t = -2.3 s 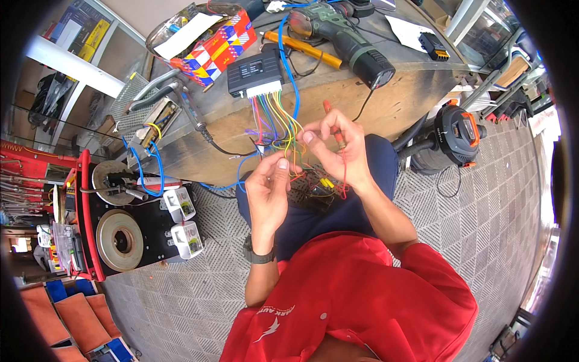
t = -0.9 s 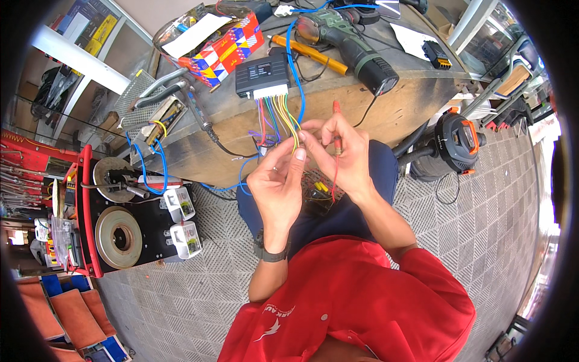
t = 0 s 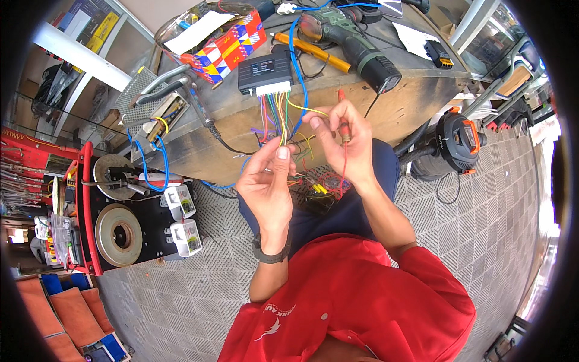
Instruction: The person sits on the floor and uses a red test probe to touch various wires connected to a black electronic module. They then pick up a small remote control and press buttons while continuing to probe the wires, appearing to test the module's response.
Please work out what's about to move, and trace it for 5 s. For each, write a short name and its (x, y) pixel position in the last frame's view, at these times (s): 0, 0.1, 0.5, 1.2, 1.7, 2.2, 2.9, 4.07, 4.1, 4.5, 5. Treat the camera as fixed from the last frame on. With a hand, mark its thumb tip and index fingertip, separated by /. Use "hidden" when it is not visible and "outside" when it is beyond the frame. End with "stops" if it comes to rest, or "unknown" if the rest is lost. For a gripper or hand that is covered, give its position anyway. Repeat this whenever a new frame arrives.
red test probe: (344, 122) (347, 120) (346, 122) (352, 119) (344, 120) (332, 122) (335, 121) (336, 120) (335, 120) (337, 120) (352, 124)
left hand: (284, 149)/(277, 137) (284, 149)/(278, 137) (284, 147)/(278, 138) (279, 148)/(272, 139) (286, 148)/(277, 139) (290, 146)/(280, 141) (298, 146)/(290, 133) (286, 147)/(279, 135) (288, 147)/(280, 135) (286, 147)/(281, 140) (281, 143)/(277, 137)
right hand: (315, 119)/(331, 127) (319, 117)/(334, 125) (320, 122)/(334, 129) (336, 130)/(342, 128) (315, 127)/(334, 131) (301, 126)/(322, 131) (302, 124)/(324, 131) (303, 119)/(324, 127) (303, 119)/(323, 127) (304, 122)/(328, 128) (325, 125)/(345, 135)

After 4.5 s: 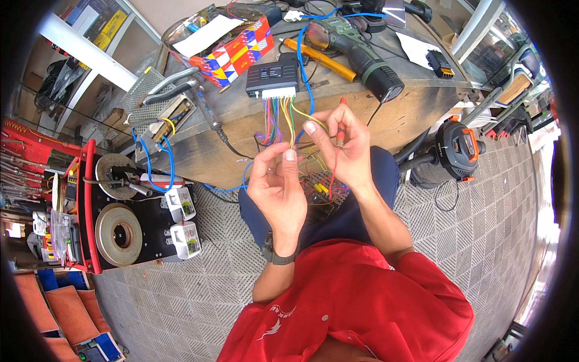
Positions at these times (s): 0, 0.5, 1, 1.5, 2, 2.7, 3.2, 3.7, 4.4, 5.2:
red test probe: (341, 127) (355, 131) (364, 138) (359, 137) (362, 123) (350, 76) (340, 56) (369, 131) (372, 164) (398, 164)
yellow wire: (308, 116) (315, 116) (321, 112) (318, 111) (319, 103) (304, 89) (308, 91) (331, 110) (325, 152) (361, 167)
left hand: (291, 152)/(286, 145) (286, 148)/(282, 143) (298, 150)/(290, 144) (305, 149)/(303, 150) (323, 148)/(320, 136) (306, 148)/(301, 144) (304, 151)/(299, 149) (311, 157)/(308, 149) (315, 142)/(324, 142) (352, 178)/(350, 164)
right hand: (309, 128)/(332, 135) (328, 131)/(348, 142) (335, 131)/(352, 147) (330, 131)/(349, 148) (345, 115)/(359, 133) (317, 60)/(339, 83) (307, 53)/(340, 67) (335, 131)/(355, 139) (350, 177)/(366, 180) (370, 167)/(392, 180)

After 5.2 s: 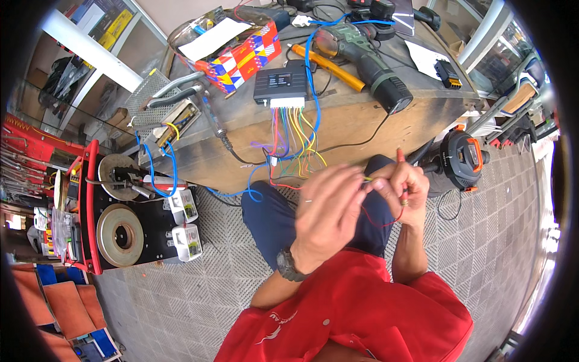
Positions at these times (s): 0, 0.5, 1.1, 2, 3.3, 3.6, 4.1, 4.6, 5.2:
red test probe: (403, 176) (402, 163) (362, 157) (359, 166) (307, 175) (301, 171) (296, 85) (286, 84) (292, 76)
yellow wire: (366, 179) (349, 173) (310, 172) (308, 182) (316, 201) (314, 198) (320, 108) (309, 109) (313, 99)
left hand: (356, 190)/(355, 176) (329, 184)/(329, 173) (294, 180)/(300, 175) (300, 188)/(305, 183) (310, 206)/(316, 197) (306, 200)/(310, 195) (305, 112)/(303, 109) (295, 114)/(296, 108) (300, 107)/(299, 103)
right hand: (375, 178)/(397, 192) (370, 169)/(396, 182) (333, 168)/(357, 174) (322, 187)/(361, 192) outside outside outside outside outside

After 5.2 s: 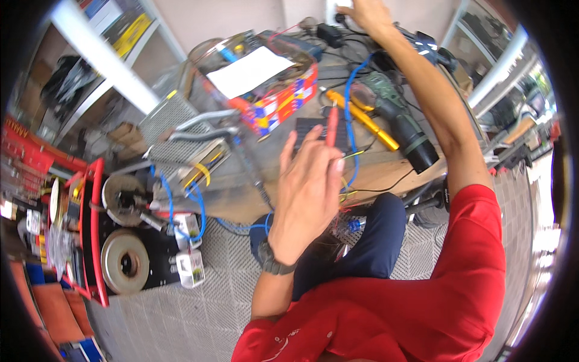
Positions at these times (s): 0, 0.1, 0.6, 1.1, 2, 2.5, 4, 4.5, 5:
red test probe: (332, 129) (331, 127) (323, 126) (322, 125) (334, 122) hidden (319, 125) (312, 125) (324, 125)
yellow wire: (351, 156) (351, 153) (338, 151) (336, 148) (354, 147) hidden (335, 145) (324, 145) (342, 147)
left hand: (337, 162)/(337, 157) (338, 159)/(335, 156) (327, 157)/(322, 156) (324, 155)/(320, 155) (338, 155)/(335, 150) (345, 164)/(342, 137) (322, 152)/(317, 150) (317, 151)/(312, 149) (332, 154)/(325, 152)

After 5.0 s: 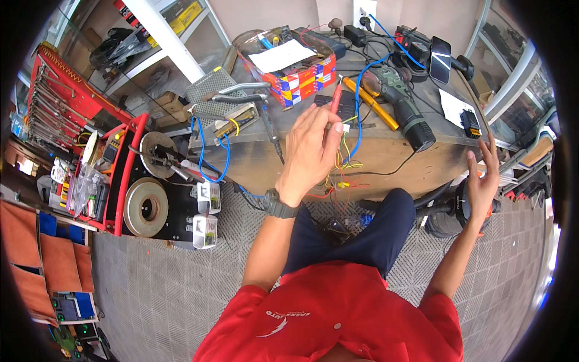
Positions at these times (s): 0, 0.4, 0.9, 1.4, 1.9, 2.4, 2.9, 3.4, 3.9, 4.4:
red test probe: (336, 100) (336, 101) (323, 105) stops
yellow wire: (349, 120) (350, 122) (340, 123) (331, 124) stops
green cordless angle grinder: (401, 104) (401, 104) (401, 104) (401, 104) (413, 100) (420, 97) (416, 100) stops
small black remote control: hidden hidden hidden hidden hidden hidden hidden (455, 108) (421, 161) (404, 161)
left hand: (340, 124)/(335, 123) (341, 125)/(337, 124) (330, 128)/(326, 127) (323, 128)/(321, 129) stops
right hand: (472, 151)/(488, 134) (381, 221)/(402, 207) (382, 220)/(399, 206) (401, 151)/(427, 120) (418, 135)/(437, 113) (424, 132)/(439, 102) (416, 129)/(418, 108) (446, 110)/(442, 103) (424, 170)/(414, 135) (403, 169)/(399, 139)

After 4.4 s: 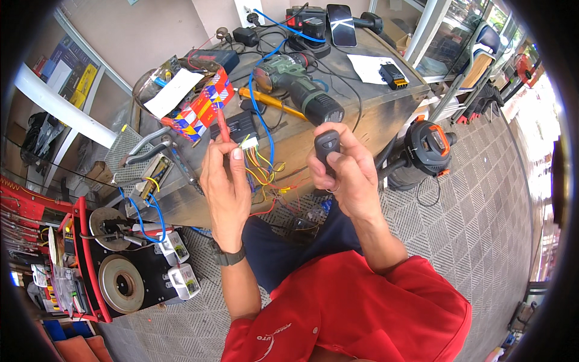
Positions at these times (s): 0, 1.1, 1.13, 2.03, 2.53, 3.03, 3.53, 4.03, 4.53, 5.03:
red test probe: (223, 127) (222, 127) (222, 128) (223, 127) (219, 128) (211, 110) (233, 103) (238, 102) stops
yellow wire: (244, 141) (243, 142) (244, 142) (244, 141) (233, 140) (231, 118) (241, 107) stops
small black remote control: (327, 149) (311, 161) (309, 163) (307, 174) (311, 169) (277, 133) stops
left hand: (236, 150)/(235, 151) (237, 150)/(233, 150) (237, 150)/(233, 150) (235, 149)/(233, 150) (227, 148)/(229, 147) (221, 129)/(222, 134) (232, 116)/(232, 117) stops
right hand: (329, 158)/(313, 129) (315, 166)/(297, 143) (313, 170)/(294, 147) (310, 178)/(289, 172) (292, 174)/(286, 166) (270, 142)/(264, 122) (270, 145)/(266, 121) (269, 145)/(271, 128) (270, 144)/(273, 132) (274, 145)/(269, 124)

